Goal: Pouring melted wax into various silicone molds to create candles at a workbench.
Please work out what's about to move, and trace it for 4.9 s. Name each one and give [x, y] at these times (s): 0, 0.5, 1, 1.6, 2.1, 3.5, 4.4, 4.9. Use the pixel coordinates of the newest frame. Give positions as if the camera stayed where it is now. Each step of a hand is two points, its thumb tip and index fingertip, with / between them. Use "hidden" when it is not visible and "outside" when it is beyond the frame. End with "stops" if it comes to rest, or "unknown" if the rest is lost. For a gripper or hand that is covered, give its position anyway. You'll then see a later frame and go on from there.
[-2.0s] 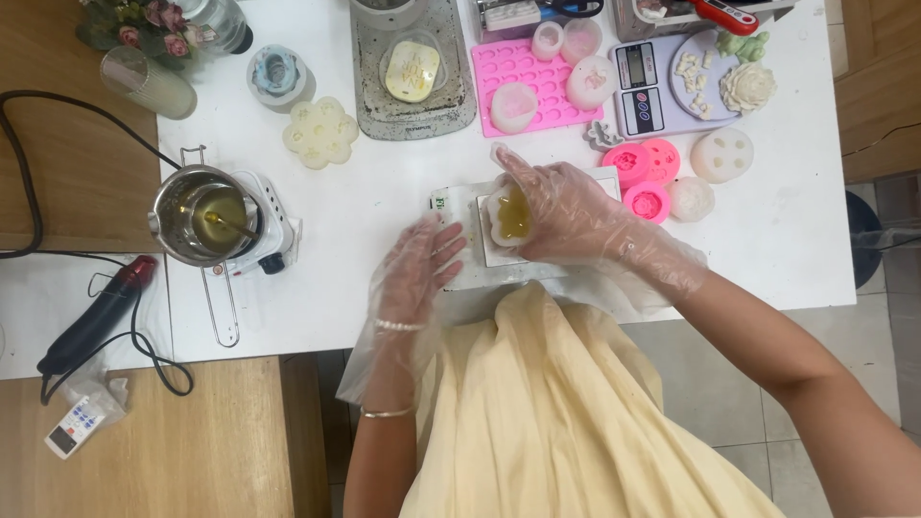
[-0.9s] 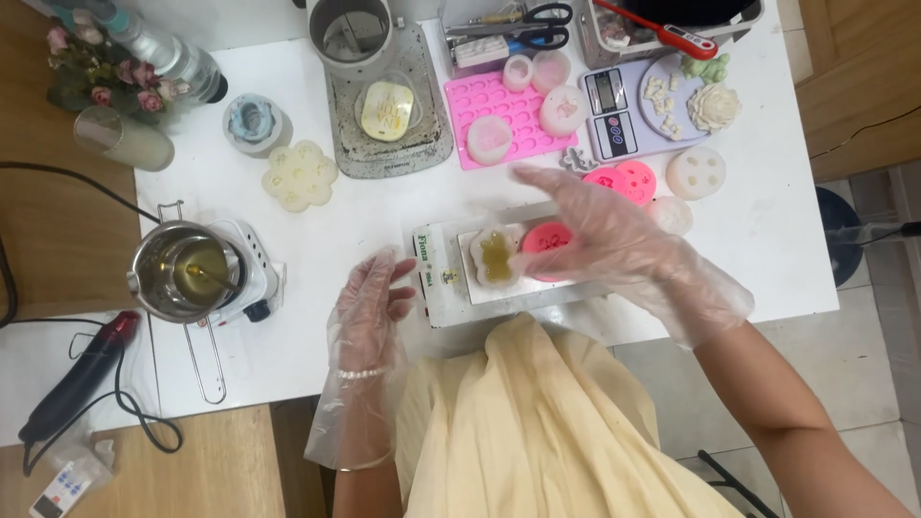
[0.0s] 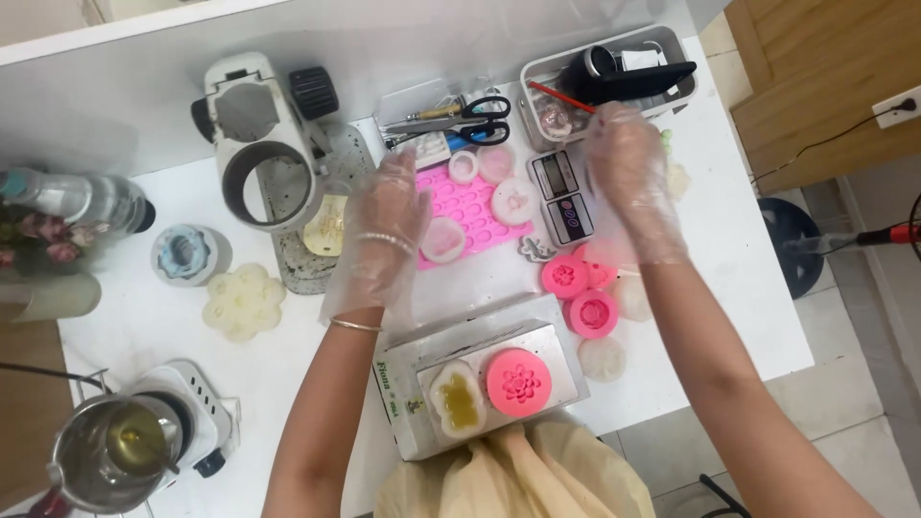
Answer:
black-handled scissors: [460, 122] [460, 122] [469, 113] [535, 107] [509, 80] [473, 126] hidden hidden
small white rectangular mold: [424, 148] [430, 142] [419, 130] [404, 91] [389, 91] [407, 140] hidden hidden
red probe thermometer: [590, 108] [601, 101] [625, 104] [625, 104] [625, 104] [625, 104] hidden hidden
left hand: [426, 187]/[405, 145] [416, 163]/[413, 140] [388, 162]/[385, 130] [393, 106]/[379, 119] [367, 96]/[385, 116] [341, 364]/[308, 338] [349, 516]/[326, 480] [464, 480]/[397, 422]
right hand: [599, 120]/[602, 126] [620, 100]/[636, 85] [479, 129]/[491, 116] [555, 110]/[568, 91] [532, 93]/[537, 81] [878, 174]/[892, 160] [589, 348]/[581, 342] [591, 359]/[600, 368]

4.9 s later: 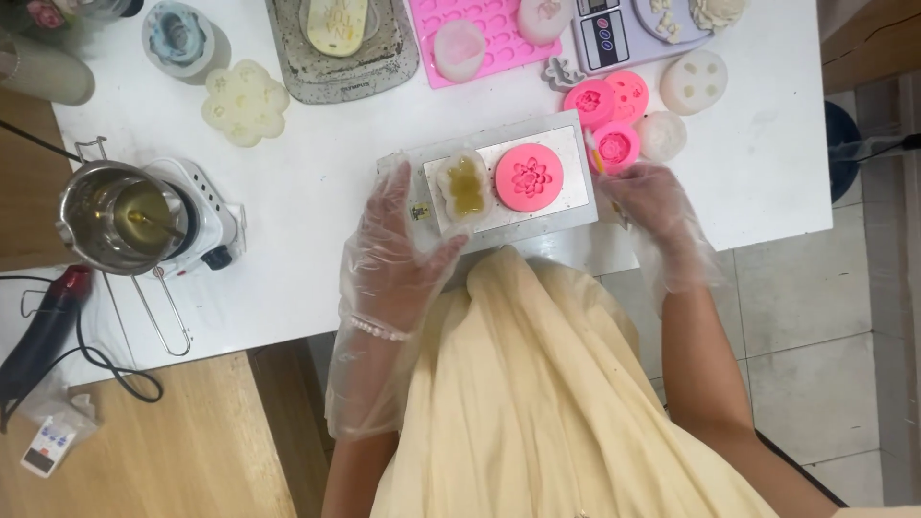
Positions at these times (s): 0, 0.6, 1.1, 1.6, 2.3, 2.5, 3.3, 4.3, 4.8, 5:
small spatula with yellow handle and white tip: [597, 161] [558, 126] [506, 115] [510, 122] [517, 139] [520, 148] [488, 73] [126, 201] [136, 131] [355, 78]
left hand: [461, 237]/[400, 165] [496, 232]/[418, 156] [497, 221]/[418, 152] [498, 218]/[425, 156] [498, 214]/[425, 152] [497, 211]/[425, 149] [464, 245]/[372, 181] [322, 348]/[271, 338] [325, 303]/[258, 281] [404, 289]/[314, 208]
right hand: [599, 180]/[607, 194] [595, 116]/[583, 102] [547, 90]/[526, 92] [546, 104]/[522, 96] [555, 119]/[528, 112] [552, 124]/[532, 119] [548, 54]/[522, 57] [163, 172]/[145, 169] [186, 107]/[173, 101] [398, 51]/[383, 46]

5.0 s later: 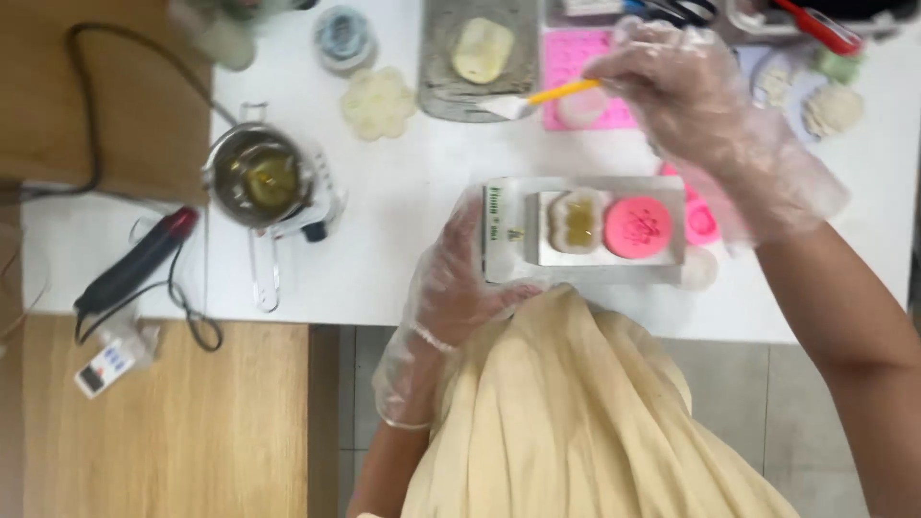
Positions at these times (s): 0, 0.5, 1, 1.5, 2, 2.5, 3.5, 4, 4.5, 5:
small spatula with yellow handle and white tip: [557, 92] [670, 194] [670, 210] [670, 206] [662, 227] [652, 234] [338, 98] [823, 208] hidden hidden
left hand: [538, 289]/[480, 193] [616, 273]/[591, 172] [614, 255]/[593, 172] [612, 253]/[591, 172] [621, 260]/[588, 168] [616, 270]/[560, 159] [224, 170]/[204, 173] [521, 270]/[450, 180] [612, 279]/[576, 169] [199, 257]/[167, 255]
right hand: [607, 80]/[596, 72] [713, 193]/[702, 179] [722, 197]/[705, 187] [724, 197]/[706, 185] [717, 219]/[696, 204] [710, 222]/[683, 213] [404, 91]/[400, 82] [835, 250]/[828, 242] [713, 269]/[712, 259] [719, 272]/[716, 264]

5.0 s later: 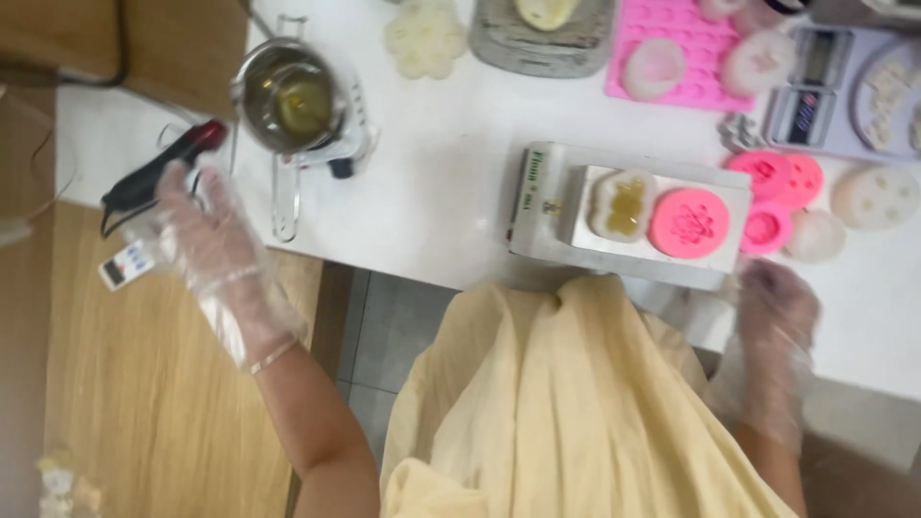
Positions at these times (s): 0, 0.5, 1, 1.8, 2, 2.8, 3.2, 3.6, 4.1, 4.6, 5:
long gold spoon: [312, 115] [312, 115] [312, 115] [312, 115] [312, 115] [289, 121] [282, 114] [292, 118] [388, 124] [691, 229] [715, 256]
left hand: [209, 171]/[179, 165] [305, 208]/[268, 191] [237, 209]/[238, 205] [250, 146]/[263, 162] [223, 177]/[238, 182] [325, 303]/[338, 308] [330, 288]/[334, 291] [293, 286]/[293, 289] [310, 274]/[316, 278] [462, 280]/[456, 281] [520, 293]/[512, 290]
right hand: [753, 276]/[751, 267] [818, 259]/[812, 262] [815, 258]/[816, 254] [885, 246]/[860, 252] [888, 247]/[866, 252] [294, 146]/[329, 171] [279, 116]/[293, 150] [298, 119]/[291, 134] [407, 145]/[405, 167] [743, 282]/[717, 313] [765, 301]/[729, 328]

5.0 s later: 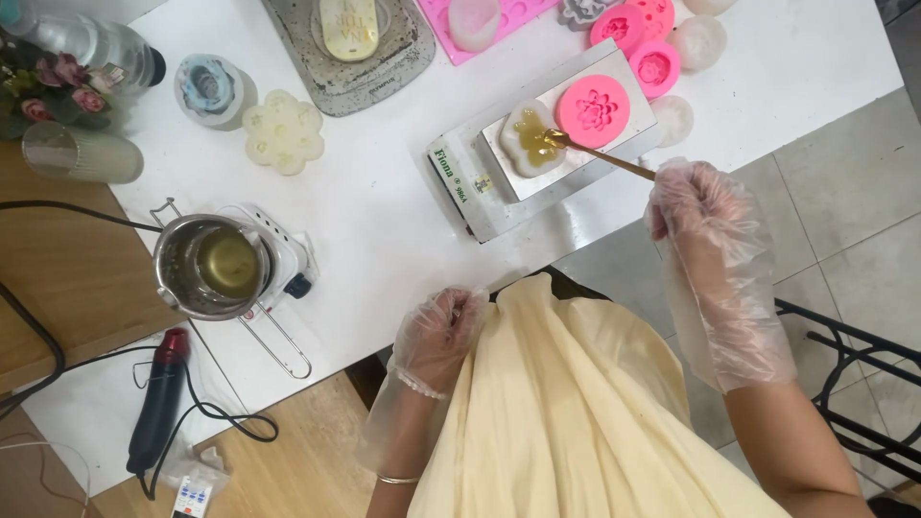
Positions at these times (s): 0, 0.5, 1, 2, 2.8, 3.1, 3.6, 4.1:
long gold spoon: [604, 157] [612, 165] [327, 230] [214, 276] [509, 183] [599, 178] [599, 192] [605, 186]
left hand: [479, 299]/[473, 300] [472, 310]/[465, 313] [377, 377]/[376, 378] [278, 441]/[283, 449] [415, 344]/[409, 351] [461, 323]/[454, 322] [473, 321]/[465, 320] [454, 328]/[450, 329]
right hand: [664, 170]/[654, 211] [669, 192]/[660, 225] [387, 223]/[393, 249] [228, 256]/[243, 267] [581, 190]/[586, 219] [673, 189]/[669, 217] [652, 224]/[652, 260] [665, 225]/[649, 253]

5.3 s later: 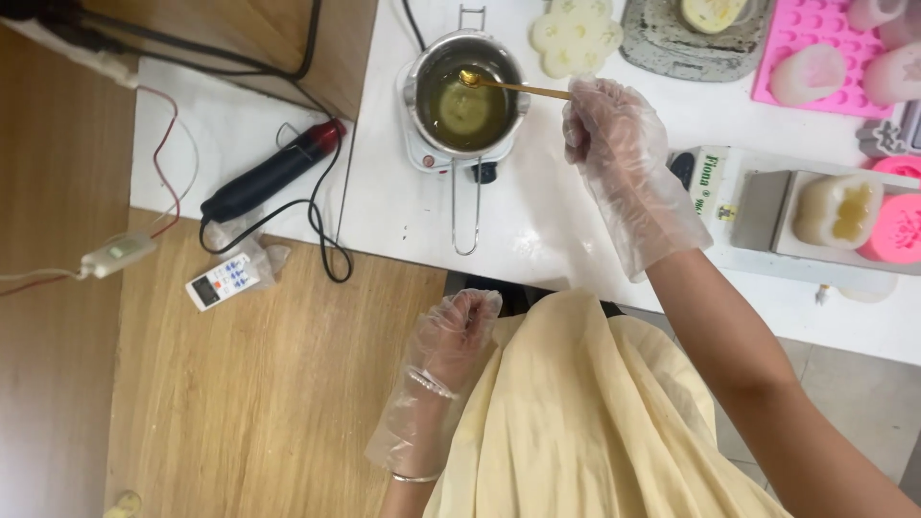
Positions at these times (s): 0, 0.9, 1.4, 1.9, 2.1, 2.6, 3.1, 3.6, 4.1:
long gold spoon: [518, 88] outside outside outside [909, 267] [598, 147] [474, 130] [496, 108] [496, 108]
left hand: [493, 301]/[485, 309] [647, 291]/[628, 291] [662, 304]/[643, 305] [661, 306]/[643, 304] [652, 305]/[636, 303] [576, 298]/[564, 298] [516, 295]/[509, 289] [656, 274]/[644, 258] [746, 265]/[720, 260]
right hand: [575, 83]/[579, 97] outside outside outside outside [702, 180]/[681, 217] [500, 130]/[503, 167] outside outside

